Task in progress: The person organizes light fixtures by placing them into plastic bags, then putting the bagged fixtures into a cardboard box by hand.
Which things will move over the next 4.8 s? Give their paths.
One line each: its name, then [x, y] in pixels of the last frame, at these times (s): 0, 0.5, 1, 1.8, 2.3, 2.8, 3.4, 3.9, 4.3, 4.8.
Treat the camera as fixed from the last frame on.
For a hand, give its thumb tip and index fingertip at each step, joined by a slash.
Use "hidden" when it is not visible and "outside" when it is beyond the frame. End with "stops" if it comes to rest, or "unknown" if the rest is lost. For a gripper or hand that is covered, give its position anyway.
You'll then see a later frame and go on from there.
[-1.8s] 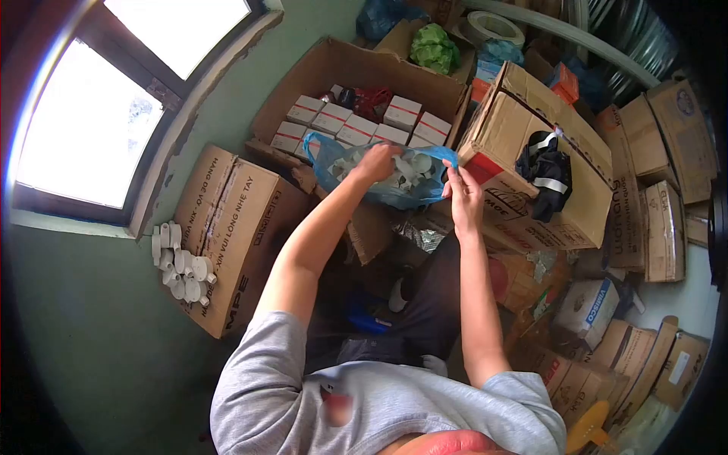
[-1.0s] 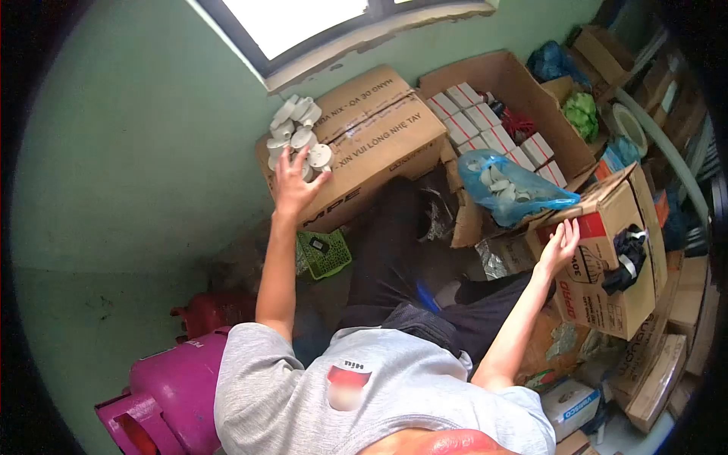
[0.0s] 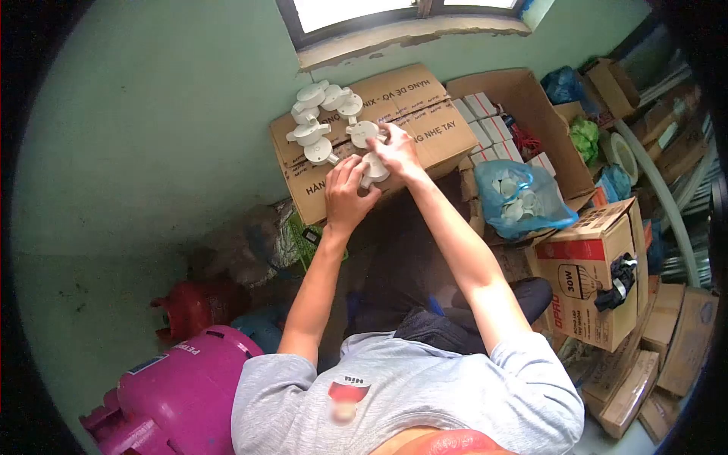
blue plastic bag: [516, 199] [516, 199] [517, 200] [530, 192] [532, 205] [521, 202] [520, 201] [514, 198] [516, 194] [539, 207]
white round plastic fixture: [364, 134] [544, 206] hidden hidden hidden hidden hidden hidden hidden hidden
white round plastic fixture: [375, 167] [385, 159] [385, 157] [541, 200] hidden hidden hidden hidden hidden hidden
bunch of white round fixtures: [313, 142] [313, 142] [313, 142] [313, 142] [313, 142] [313, 142] [333, 149] [372, 166] [508, 252] [538, 221]
left hand: [375, 186]/[366, 164] [380, 178]/[376, 158] [378, 176]/[375, 159] [545, 205]/[541, 195] [497, 186]/[500, 175] [505, 189]/[516, 173] [355, 163]/[338, 136] [382, 164]/[370, 150] [516, 241]/[517, 236] [550, 211]/[546, 211]
right hand: [366, 140]/[378, 125] [552, 211]/[558, 206] [548, 206]/[559, 186] [563, 215]/[566, 216] [565, 249]/[568, 250] [549, 224]/[551, 226] [522, 242]/[520, 241] [543, 180]/[552, 180] [552, 182]/[548, 182] [573, 239]/[569, 234]

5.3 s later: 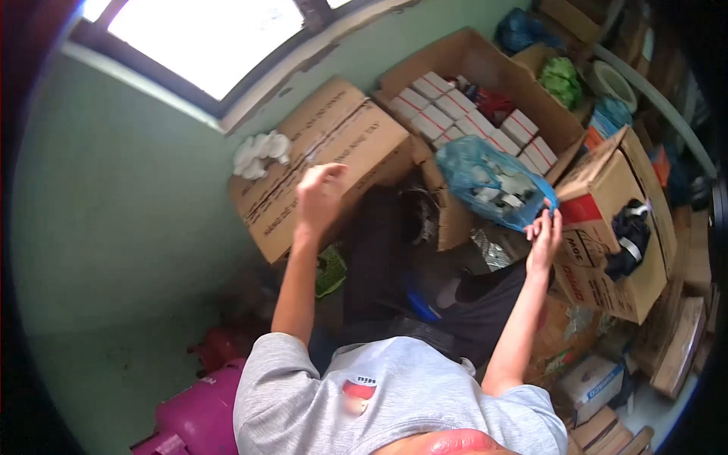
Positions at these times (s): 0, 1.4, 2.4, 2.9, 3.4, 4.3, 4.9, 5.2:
bunch of white round fixtures: [248, 160] [258, 158] [521, 186] hidden hidden hidden hidden hidden
white round plastic fixture: [279, 146] [279, 146] [279, 146] [279, 146] [279, 146] [348, 118] hidden hidden
white round plastic fixture: hidden [270, 167] [270, 167] [270, 167] [270, 167] [315, 140] hidden hidden
left hand: [338, 176]/[341, 167] [272, 152]/[264, 142] [529, 193]/[517, 184] [470, 175]/[459, 155] [346, 158]/[339, 136] [356, 137]/[338, 130] [486, 165]/[469, 147] [431, 169]/[422, 153]
right hand: [547, 211]/[545, 199] [545, 208]/[541, 199] [547, 200]/[543, 190] [553, 199]/[547, 189] [551, 195]/[545, 183] [549, 197]/[544, 186] [557, 205]/[551, 196] [557, 211]/[553, 214]

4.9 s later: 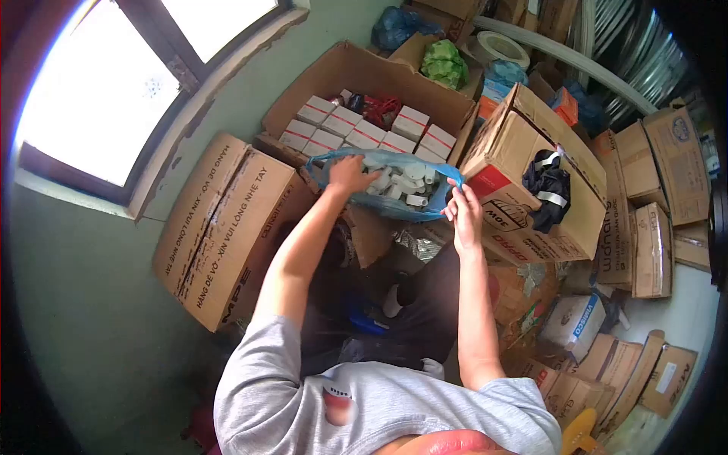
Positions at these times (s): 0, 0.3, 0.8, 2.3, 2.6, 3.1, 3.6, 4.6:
blue plastic bag: [387, 184] [386, 185] [408, 190] [467, 306] [463, 302] [458, 302] [465, 300] [466, 302]
left hand: [380, 173]/[360, 161] [326, 196]/[314, 184] [380, 177]/[389, 173] [509, 237]/[512, 235] [511, 244]/[502, 244] [492, 249]/[479, 266] [486, 213]/[487, 216] [467, 292]/[458, 285]
right hand: [457, 188]/[449, 181] [460, 193]/[458, 196] [464, 89]/[457, 90] [515, 262]/[521, 262] [524, 266]/[534, 267] [500, 269]/[508, 266] [520, 244]/[524, 244] [495, 224]/[501, 238]

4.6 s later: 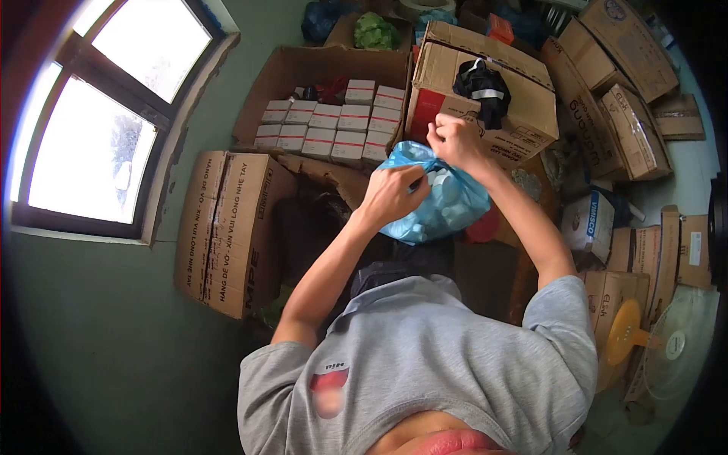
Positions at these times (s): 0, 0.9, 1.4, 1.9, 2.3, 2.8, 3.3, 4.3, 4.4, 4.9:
blue plastic bag: [435, 197] [414, 209] [422, 202] [421, 196] [420, 204] [425, 200] [428, 201] [428, 200] [430, 194] [429, 204]
left hand: [426, 183]/[418, 182] [426, 153]/[417, 148] [436, 181]/[428, 175] [428, 196]/[424, 204] [440, 171]/[438, 165] [436, 177]/[441, 172] [443, 162]/[427, 154] [437, 175]/[418, 156] [420, 167]/[388, 142] [436, 170]/[439, 163]
right hand: [433, 125]/[445, 136] [414, 178]/[421, 175] [426, 155]/[444, 167] [438, 118]/[440, 139] [418, 152]/[433, 165] [438, 157]/[443, 145] [453, 175]/[455, 168] [444, 181]/[444, 172] [445, 177]/[448, 170] [444, 178]/[441, 171]

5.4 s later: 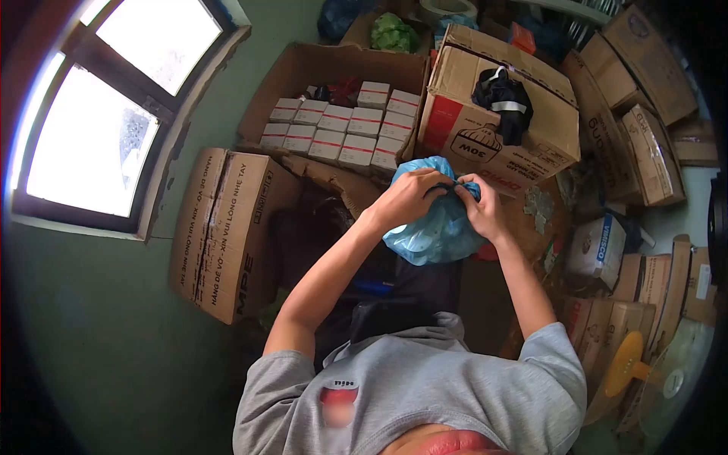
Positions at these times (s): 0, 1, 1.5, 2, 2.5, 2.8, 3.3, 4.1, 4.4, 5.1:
blue plastic bag: [433, 221] [432, 224] [439, 221] [443, 218] [440, 219] [442, 216] [439, 223] [438, 217] [413, 215] [283, 273]
left hand: [443, 191]/[448, 180] [450, 202]/[452, 191] [457, 199]/[452, 182] [449, 197]/[449, 190] [453, 205]/[452, 202] [459, 213]/[454, 201] [444, 214]/[444, 206] [423, 223]/[416, 219] [443, 246]/[443, 217] [208, 275]/[220, 268]
right hand: [457, 189]/[457, 186] [462, 197]/[462, 189] [472, 194]/[466, 198] [461, 192]/[463, 188] [466, 196]/[479, 205] [464, 193]/[470, 203] [459, 197]/[471, 199] [477, 187]/[494, 203] [424, 211]/[441, 233] [456, 187]/[454, 176]

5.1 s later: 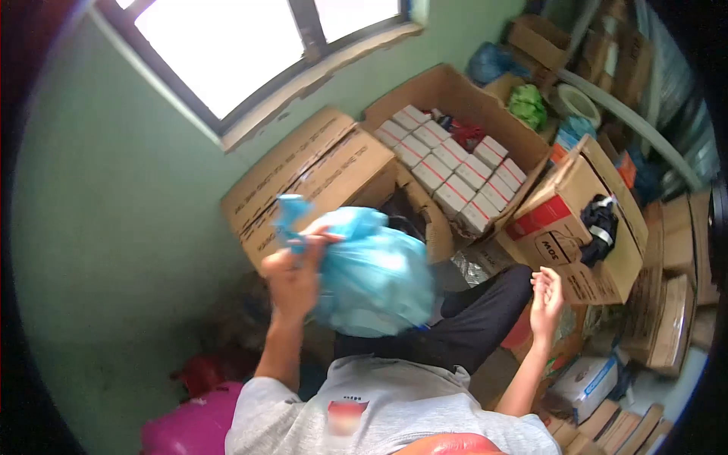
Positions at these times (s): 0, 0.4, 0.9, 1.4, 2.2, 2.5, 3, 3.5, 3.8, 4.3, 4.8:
blue plastic bag: [370, 271] [270, 189] [276, 188] [269, 189] stops
black cloth with white stripes: [598, 229] [598, 229] [598, 229] [598, 229] [598, 229] [598, 229] [598, 229] [595, 222] [580, 226] [614, 237] [683, 192]
left hand: [317, 236]/[328, 235] [224, 165]/[230, 158] [259, 162]/[256, 160] [350, 210]/[358, 201] [379, 254]/[386, 251] [390, 239]/[398, 237] [488, 217]/[483, 223] [562, 189]/[555, 192] [463, 191]/[462, 196] [484, 197]/[481, 198] [671, 166]/[673, 162]
right hand: [541, 278]/[542, 269] [505, 295]/[533, 282] [514, 299]/[533, 286] [532, 320]/[531, 304] [510, 285]/[505, 283] [525, 276]/[515, 277] [520, 227]/[509, 232] [609, 232]/[617, 230] [596, 241]/[601, 246] [626, 240]/[631, 242] unknown

